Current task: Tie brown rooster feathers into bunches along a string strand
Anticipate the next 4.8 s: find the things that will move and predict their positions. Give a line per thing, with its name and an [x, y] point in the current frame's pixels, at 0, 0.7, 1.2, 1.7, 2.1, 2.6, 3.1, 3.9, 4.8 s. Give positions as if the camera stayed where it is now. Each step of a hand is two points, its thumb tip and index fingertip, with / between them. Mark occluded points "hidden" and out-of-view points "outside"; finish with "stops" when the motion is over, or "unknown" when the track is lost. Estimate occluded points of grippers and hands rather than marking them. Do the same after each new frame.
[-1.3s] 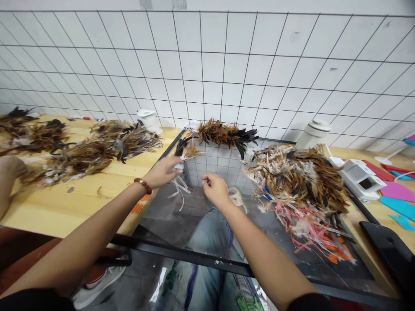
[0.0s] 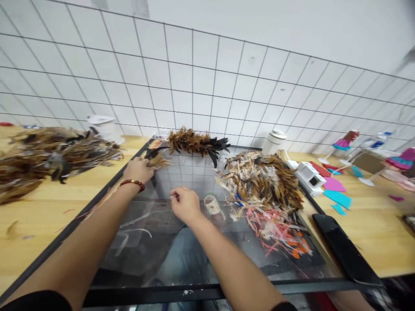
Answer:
brown and black feather duster: [195, 143] [195, 143] [195, 143] [195, 143] [195, 143] [192, 142] [197, 144] [202, 129] [178, 125]
small tan feather: hidden hidden [223, 178] [213, 181] [197, 176] [197, 184] stops
left hand: [157, 167]/[152, 166] [188, 171]/[186, 168] [191, 179]/[193, 177] [197, 177]/[197, 177] [205, 184]/[204, 186] [200, 189]/[203, 179] [196, 184]/[201, 177] [181, 160]/[178, 168] [169, 162]/[180, 168]
right hand: [176, 197]/[170, 195] [176, 195]/[175, 194] [229, 177]/[226, 177] [214, 168]/[214, 173] [201, 180]/[203, 180] [200, 152]/[202, 143] [209, 142]/[206, 142] [229, 115]/[224, 108] [256, 181]/[257, 181]

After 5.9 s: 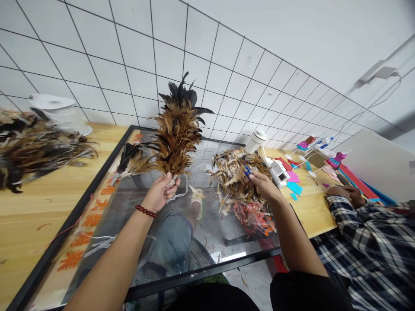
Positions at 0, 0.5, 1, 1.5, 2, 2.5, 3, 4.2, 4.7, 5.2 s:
brown and black feather duster: [178, 130] [176, 132] [171, 131] [145, 121] [170, 131] [185, 132] [188, 137] [195, 142] [193, 134] [184, 133]
blue thread snips: [248, 173] [223, 177] [223, 178] [200, 189] [205, 173] [233, 122] [204, 124] [225, 125] [188, 162] [179, 187]
small tan feather: [195, 190] [195, 190] [194, 179] [183, 203] hidden hidden hidden hidden hidden hidden
left hand: [173, 173]/[173, 181] [189, 184]/[188, 179] [195, 187]/[185, 185] [169, 170]/[169, 177] [171, 172]/[171, 180] [178, 177]/[177, 180] [172, 178]/[170, 167] [176, 177]/[171, 173] [169, 173]/[176, 182] [174, 175]/[175, 186]
right hand: [249, 173]/[247, 178] [219, 184]/[215, 180] [222, 185]/[221, 176] [196, 196]/[198, 191] [206, 180]/[201, 175] [226, 125]/[226, 116] [211, 132]/[207, 123] [227, 136]/[225, 127] [193, 163]/[182, 154] [188, 188]/[175, 182]

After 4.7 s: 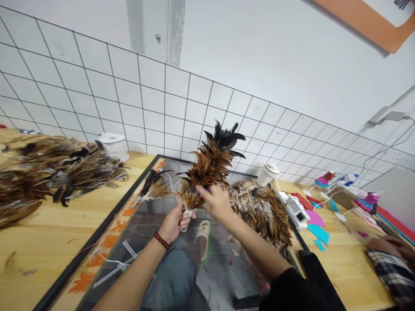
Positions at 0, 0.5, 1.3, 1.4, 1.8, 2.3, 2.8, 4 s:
blue thread snips: [202, 191] [192, 214] [204, 205] [210, 184] [216, 207] [232, 170] [226, 159] [212, 175]
left hand: [185, 199]/[189, 209] [188, 202]/[188, 213] [192, 205]/[191, 218] [193, 208]/[190, 216] [193, 211]/[191, 219] [189, 215]/[186, 218] [188, 219]/[187, 219] [193, 205]/[190, 210]
right hand: [206, 192]/[198, 183] [199, 217]/[189, 209] [208, 206]/[201, 199] [217, 189]/[213, 182] [215, 211]/[206, 206] [231, 178]/[229, 167] [225, 164]/[224, 159] [223, 175]/[214, 168]

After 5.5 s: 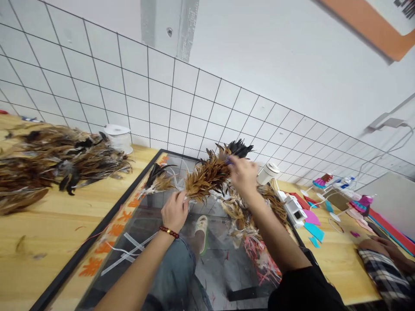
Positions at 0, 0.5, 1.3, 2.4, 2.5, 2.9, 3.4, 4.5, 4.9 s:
brown and black feather duster: [214, 171] [217, 172] [219, 178] [220, 180] [222, 179] [217, 179] [217, 176] [221, 169] [213, 169]
blue thread snips: [228, 160] [258, 150] [252, 158] [219, 188] [194, 195] [246, 163] [253, 166] [252, 141] [224, 158]
left hand: [186, 199]/[186, 193] [184, 199]/[186, 194] [185, 200]/[189, 196] [186, 202]/[190, 198] [186, 202]/[190, 198] [184, 200]/[187, 196] [188, 199]/[187, 195] [196, 201]/[192, 206] [194, 199]/[196, 208]
right hand: [234, 166]/[232, 158] [256, 152]/[256, 149] [252, 160]/[252, 156] [222, 192]/[221, 185] [202, 197]/[199, 188] [245, 170]/[245, 165] [249, 169]/[250, 164] [247, 147]/[247, 142] [228, 163]/[227, 157]

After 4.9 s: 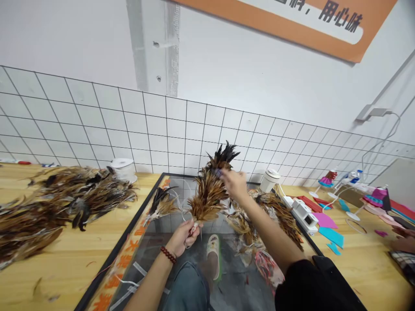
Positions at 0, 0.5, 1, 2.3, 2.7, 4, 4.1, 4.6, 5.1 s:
brown and black feather duster: [211, 186] [206, 176] [209, 174] [196, 178] [199, 181] [201, 177] [199, 180] [213, 181] [213, 183]
blue thread snips: [220, 174] [205, 205] hidden [222, 206] [213, 191] [227, 191] [228, 191] [249, 186] [223, 196]
left hand: [197, 218]/[200, 228] [196, 219]/[197, 226] [196, 217]/[192, 226] [192, 215]/[193, 222] [195, 218]/[202, 224] [191, 218]/[189, 229] [193, 218]/[192, 227] [197, 222]/[192, 236] [196, 218]/[189, 225]
right hand: [224, 178]/[223, 172] [209, 204]/[207, 197] [206, 202]/[201, 195] [224, 209]/[222, 209] [215, 195]/[217, 195] unknown

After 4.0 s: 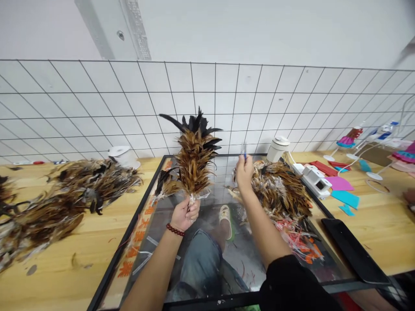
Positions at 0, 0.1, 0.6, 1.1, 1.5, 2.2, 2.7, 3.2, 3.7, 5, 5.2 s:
brown and black feather duster: [195, 155] [193, 159] [209, 158] [209, 160] [209, 158] [211, 163] [217, 163] [211, 160] [197, 156] stops
blue thread snips: [225, 167] [226, 167] [248, 158] [219, 173] [245, 162] [220, 160] [210, 192] [222, 161] [212, 188] [211, 179] [215, 170]
left hand: [191, 196]/[190, 207] [193, 197]/[192, 205] [196, 201]/[193, 213] [194, 196]/[190, 203] [195, 196]/[191, 201] [191, 198]/[190, 202] [202, 197]/[201, 200] [200, 199]/[199, 206] [195, 198]/[204, 203] [194, 195]/[193, 201] [194, 196]/[192, 202]

